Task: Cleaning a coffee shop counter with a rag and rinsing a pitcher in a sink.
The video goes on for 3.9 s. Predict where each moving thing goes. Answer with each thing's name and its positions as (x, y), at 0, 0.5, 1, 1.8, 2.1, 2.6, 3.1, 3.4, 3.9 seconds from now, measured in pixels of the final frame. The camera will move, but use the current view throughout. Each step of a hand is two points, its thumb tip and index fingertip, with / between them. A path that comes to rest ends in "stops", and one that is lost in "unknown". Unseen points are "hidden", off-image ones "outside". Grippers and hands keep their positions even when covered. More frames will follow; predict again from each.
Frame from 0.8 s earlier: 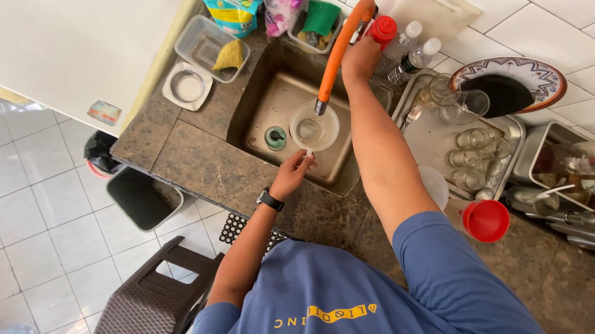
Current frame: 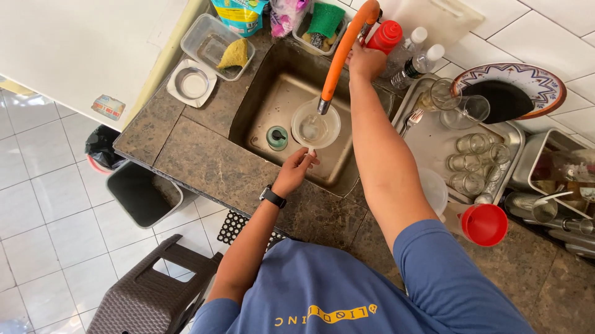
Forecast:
small translucent plastic measuring pitcher: (315, 125) (315, 124) (315, 121) (311, 117) (308, 119) (304, 120) (316, 125) (309, 125) (302, 130)
right hand: (355, 39)/(355, 52) (353, 40)/(354, 51) (354, 42)/(352, 54) (365, 42)/(349, 40) (355, 50)/(341, 56) (342, 126)/(333, 131) (319, 161)/(315, 151) (315, 160)/(312, 152) (309, 157)/(307, 154)

